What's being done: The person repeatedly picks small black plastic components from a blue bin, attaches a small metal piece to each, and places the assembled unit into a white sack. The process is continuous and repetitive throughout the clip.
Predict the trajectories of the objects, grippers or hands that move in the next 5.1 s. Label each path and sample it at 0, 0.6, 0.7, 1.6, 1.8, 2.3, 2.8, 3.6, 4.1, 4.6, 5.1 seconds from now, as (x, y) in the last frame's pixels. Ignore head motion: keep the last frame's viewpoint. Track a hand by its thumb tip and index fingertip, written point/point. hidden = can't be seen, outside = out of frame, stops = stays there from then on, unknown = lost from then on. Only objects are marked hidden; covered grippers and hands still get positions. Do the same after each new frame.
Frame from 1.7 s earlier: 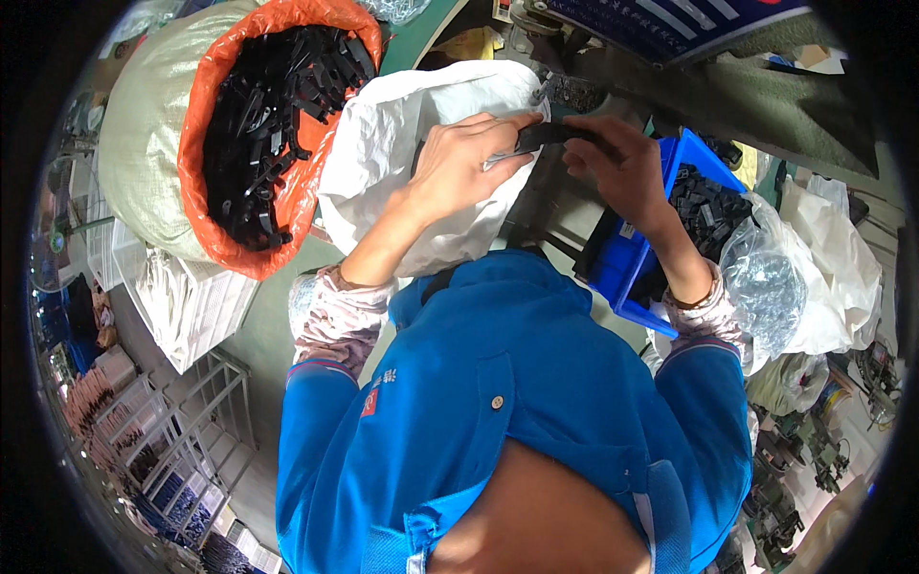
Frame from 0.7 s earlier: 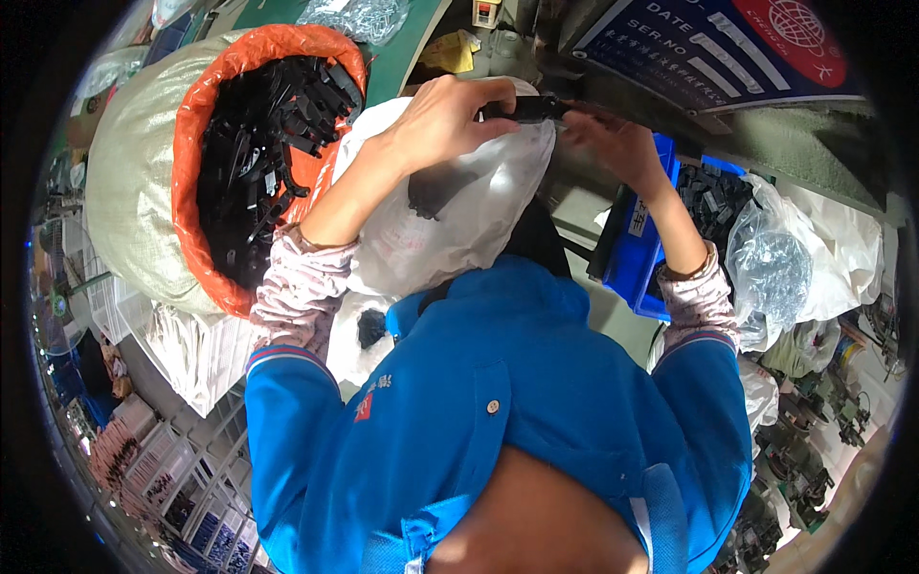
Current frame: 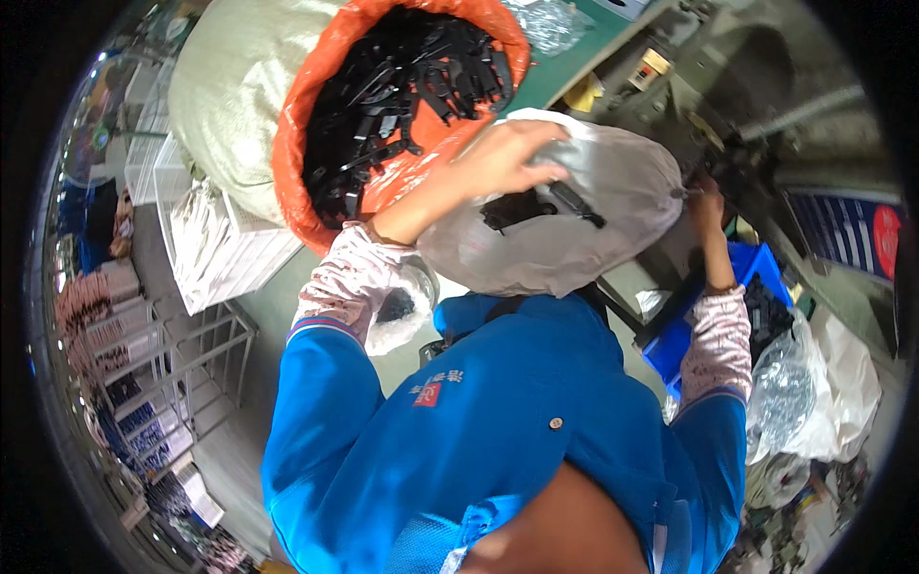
curved black plastic handle: hidden (347, 65) (332, 48) (671, 264) (696, 296) (716, 298) (704, 290) (665, 290) (653, 275) (647, 290) (642, 337)
small black plastic block: hidden hidden hidden hidden hidden (733, 314) (713, 306) (684, 277) (687, 291) (705, 285) (707, 300)
left hand: (558, 169)/(564, 133) (360, 69)/(346, 59) (347, 59)/(335, 53) (684, 288)/(685, 276) (704, 321)/(706, 312) (727, 323)/(731, 306) (709, 322)/(719, 297) (690, 309)/(688, 286) (667, 290)/(663, 283) (666, 284)/(671, 270) (667, 333)/(678, 311)
right hand: (692, 190)/(691, 180) (713, 207)/(704, 197) (707, 206)/(698, 193) (696, 321)/(705, 322) (689, 321)/(704, 319) (735, 329)/(737, 313) (714, 332)/(716, 326) (705, 301)/(706, 272) (699, 305)/(694, 282) (720, 297)/(711, 276) (725, 304)/(720, 288)

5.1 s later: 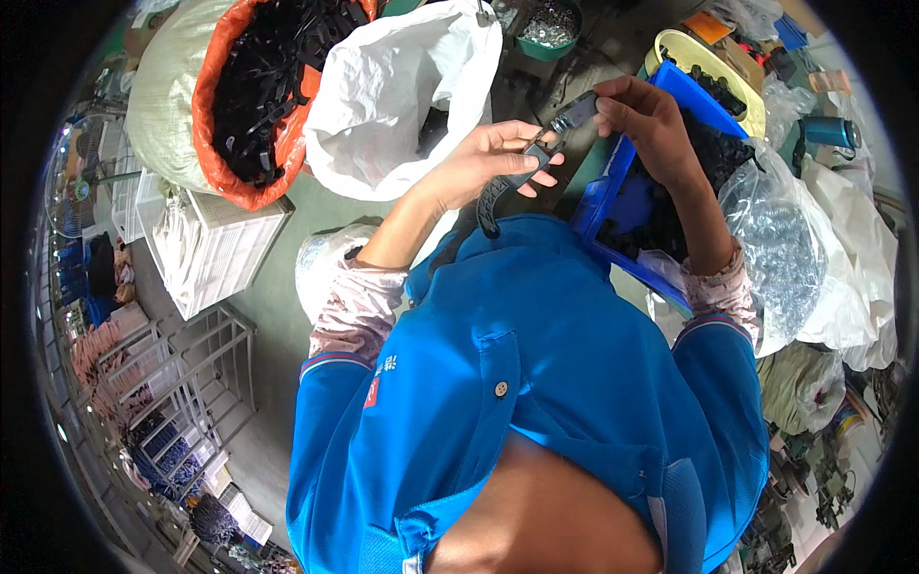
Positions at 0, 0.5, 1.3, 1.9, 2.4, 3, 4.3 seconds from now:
curved black plastic handle: (511, 175) (526, 173) (559, 145) (567, 127) (514, 116) (497, 76) (471, 13)
small black plastic block: (579, 110) (575, 130) (585, 132) (588, 115) (532, 100) (512, 67) (496, 15)
black plastic lever piece: hidden hidden hidden (701, 67) (683, 53) (547, 61) (523, 15)
left hand: (535, 159)/(553, 139) (551, 158)/(565, 144) (583, 153)/(577, 126) (576, 136)/(556, 139) (526, 119)/(506, 131) (499, 96)/(471, 95) (474, 34)/(460, 20)
right hand: (602, 106)/(592, 95) (592, 124)/(586, 117) (605, 141)/(597, 130) (699, 53)/(698, 62) (694, 61)/(690, 56) (561, 76)/(558, 51) (521, 36)/(525, 22)

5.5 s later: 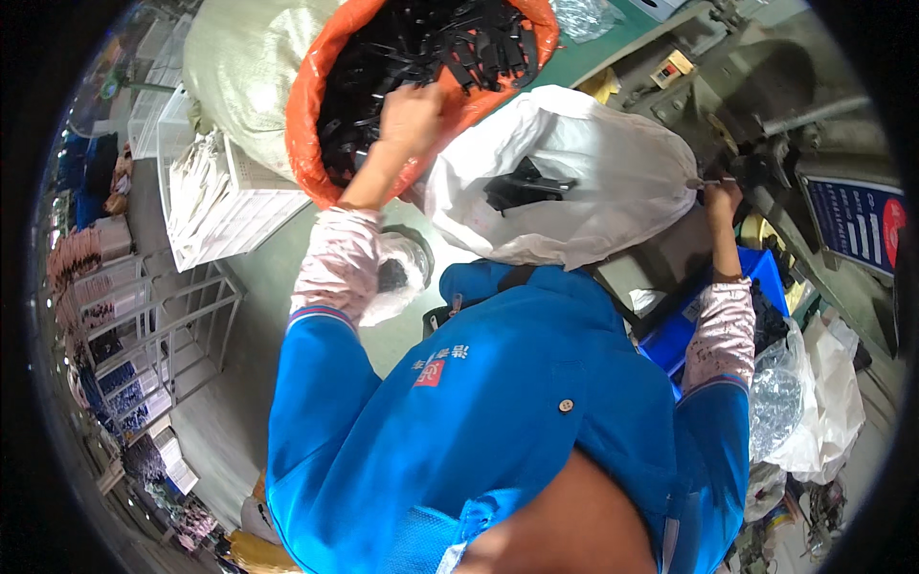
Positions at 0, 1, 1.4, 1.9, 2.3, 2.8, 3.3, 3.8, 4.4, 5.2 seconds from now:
curved black plastic handle: hidden (619, 205) (608, 232) (621, 277) (662, 306) (690, 316) (683, 290) (682, 287) (670, 285) (670, 290)
small black plastic block: hidden hidden hidden hidden hidden (708, 323) (700, 304) (699, 296) (691, 292) (692, 290)
small metal spring: hidden hidden hidden hidden hidden hidden hidden (714, 308) (693, 295) (688, 287)
left hand: (443, 111)/(447, 96) (610, 185)/(624, 165) (594, 219)/(616, 199) (640, 264)/(642, 254) (683, 297)/(679, 292) (700, 332)/(709, 312) (693, 314)/(699, 296) (690, 305)/(701, 288) (682, 300)/(697, 286) (678, 296)/(688, 288)
right hand: (706, 179)/(708, 172) (700, 167)/(696, 161) (691, 162)/(682, 153) (718, 267)/(722, 258) (689, 306)/(692, 289) (708, 335)/(709, 316) (697, 300)/(697, 286) (718, 313)/(719, 310) (718, 305)/(713, 283) (705, 298)/(697, 287)

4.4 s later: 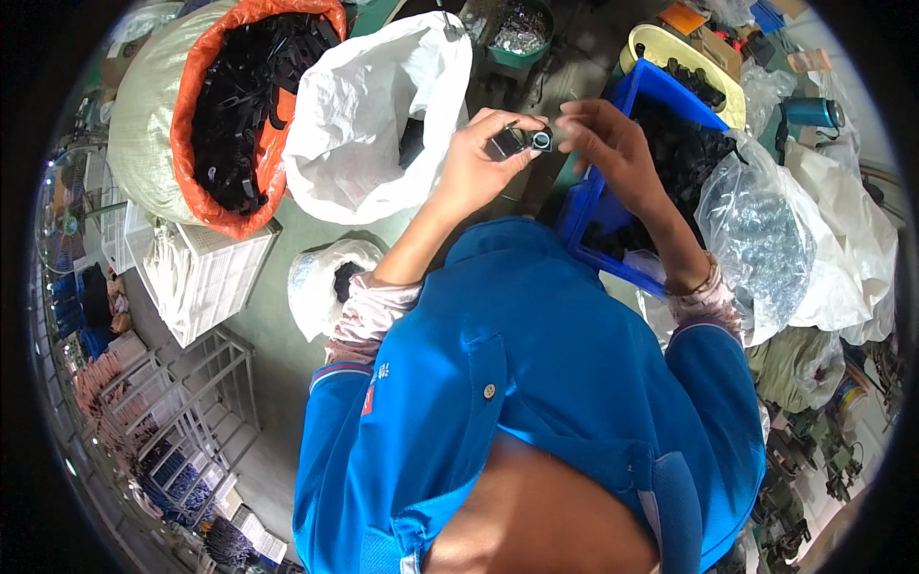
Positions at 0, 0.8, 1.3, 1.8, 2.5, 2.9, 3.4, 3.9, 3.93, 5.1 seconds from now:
curved black plastic handle: (504, 143) (501, 147) (478, 134) (486, 134) (485, 167) (501, 175) (510, 175) (512, 172) (512, 172) (525, 178)
small black plastic block: (537, 139) (549, 140) (545, 129) (547, 131) (574, 123) (556, 124) (551, 132) (548, 132) (545, 135) (545, 169)
small metal spring: (541, 141) (532, 137) (519, 128) (524, 129) (553, 129) (540, 137) (540, 148) (538, 147) (537, 149) hidden
left hand: (533, 153)/(538, 129) (518, 149)/(522, 134) (512, 127)/(508, 122) (518, 139)/(509, 131) (499, 142)/(509, 121) (525, 174)/(534, 145) (532, 176)/(541, 151) (531, 175)/(538, 148) (530, 175)/(536, 148) (538, 185)/(522, 170)
right hand: (567, 132)/(561, 116) (570, 139)/(558, 135) (555, 142)/(557, 124) (562, 135)/(552, 120) (590, 119)/(572, 109) (573, 113)/(565, 107) (564, 116)/(557, 112) (560, 120)/(554, 117) (559, 122)/(553, 119) (561, 172)/(549, 163)

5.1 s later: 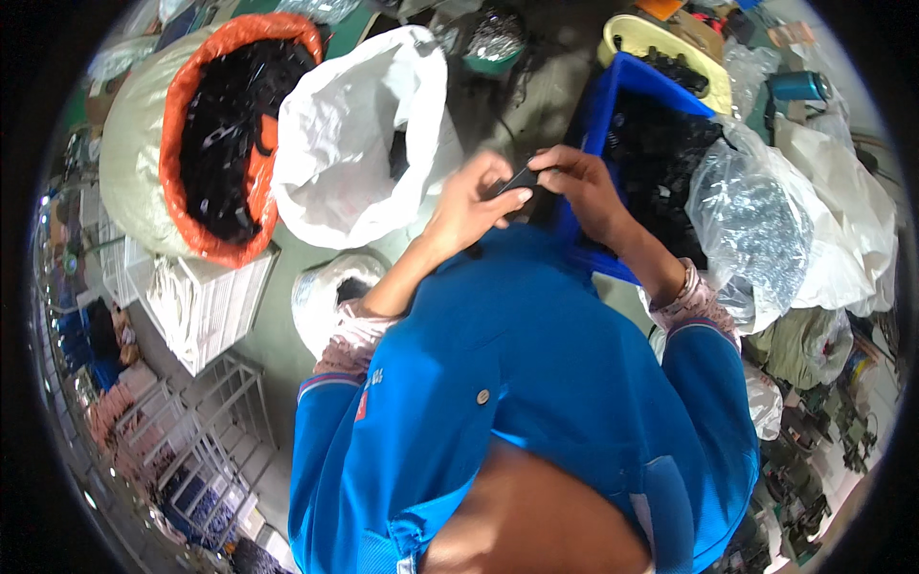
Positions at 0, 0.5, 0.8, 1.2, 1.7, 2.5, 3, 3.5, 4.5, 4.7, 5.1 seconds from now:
curved black plastic handle: (510, 188) (497, 183) (439, 172) (454, 98) (422, 108) (409, 51) (411, 50) (396, 52) hidden hidden hidden
small black plastic block: (528, 177) (510, 161) (451, 155) (473, 89) (437, 99) (424, 46) (432, 48) (416, 48) hidden hidden hidden
black plastic lever piece: hidden (618, 47) (634, 27) (541, 67) (467, 85) (449, 42) (465, 45) (447, 42) hidden hidden hidden
curved black plastic handle: hidden hidden hidden hidden hidden hidden hidden hidden (221, 144) (197, 138) (193, 146)
left hand: (523, 194)/(506, 180) (504, 189)/(484, 196) (461, 168)/(440, 180) (462, 120)/(433, 127) (426, 126)/(395, 134) (396, 71)/(391, 56) (396, 65)/(399, 47) (392, 68)/(395, 51) (219, 151)/(215, 137) (198, 147)/(188, 142) (159, 165)/(171, 147)
right hand: (545, 179)/(532, 170) (619, 40)/(626, 43) (642, 26)/(635, 21) (566, 80)/(557, 58) (479, 98)/(473, 76) (455, 59)/(451, 40) (474, 55)/(471, 39) (515, 53)/(517, 38) (491, 44)/(491, 40) (459, 40)/(456, 41) (422, 45)/(426, 52)

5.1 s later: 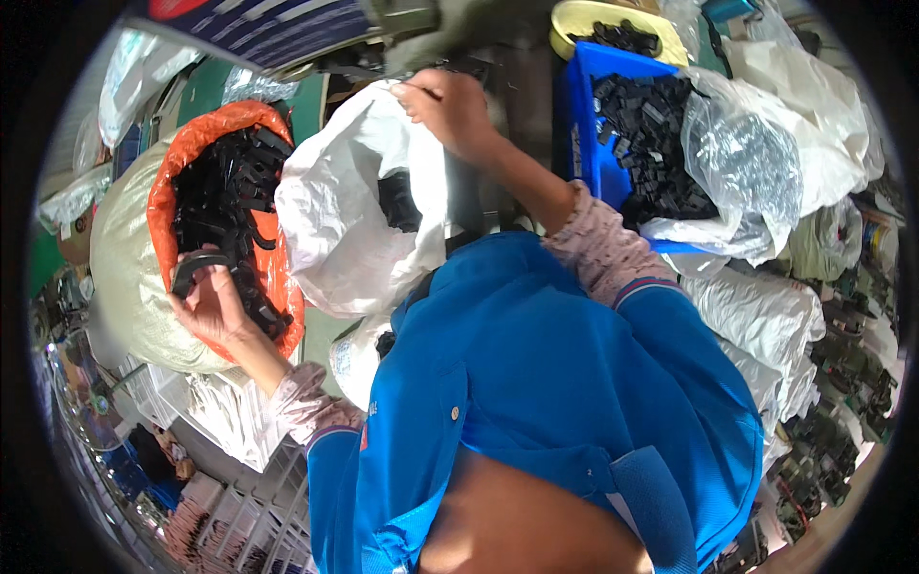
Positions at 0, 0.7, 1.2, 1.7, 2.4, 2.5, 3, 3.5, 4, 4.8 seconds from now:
curved black plastic handle: (198, 265) (490, 144) (576, 145) (561, 141) (535, 148) (518, 150) (453, 173) (447, 169) (443, 170) (481, 219)
small metal spring: hidden (588, 137) (613, 162) (595, 152) (573, 154) (557, 155) (487, 163) (483, 156) (487, 152) (500, 150)
small black plastic block: hidden hidden hidden hidden (588, 160) (575, 156) (510, 155) (505, 150) (506, 143) (513, 130)
left hand: (171, 294)/(176, 272) (529, 150)/(524, 140) (605, 158)/(600, 159) (589, 152)/(585, 145) (568, 162)/(562, 147) (553, 162)/(546, 149) (494, 176)/(482, 171) (481, 166)/(472, 165) (468, 163)/(468, 161) (495, 200)/(494, 172)
right hand: (397, 97)/(401, 102) (589, 144)/(593, 137) (617, 174)/(619, 152) (611, 170)/(603, 152) (585, 179)/(590, 162) (578, 173)/(577, 155) (530, 158)/(514, 144) (520, 147)/(501, 137) (521, 136)/(502, 131) (529, 114)/(512, 110)

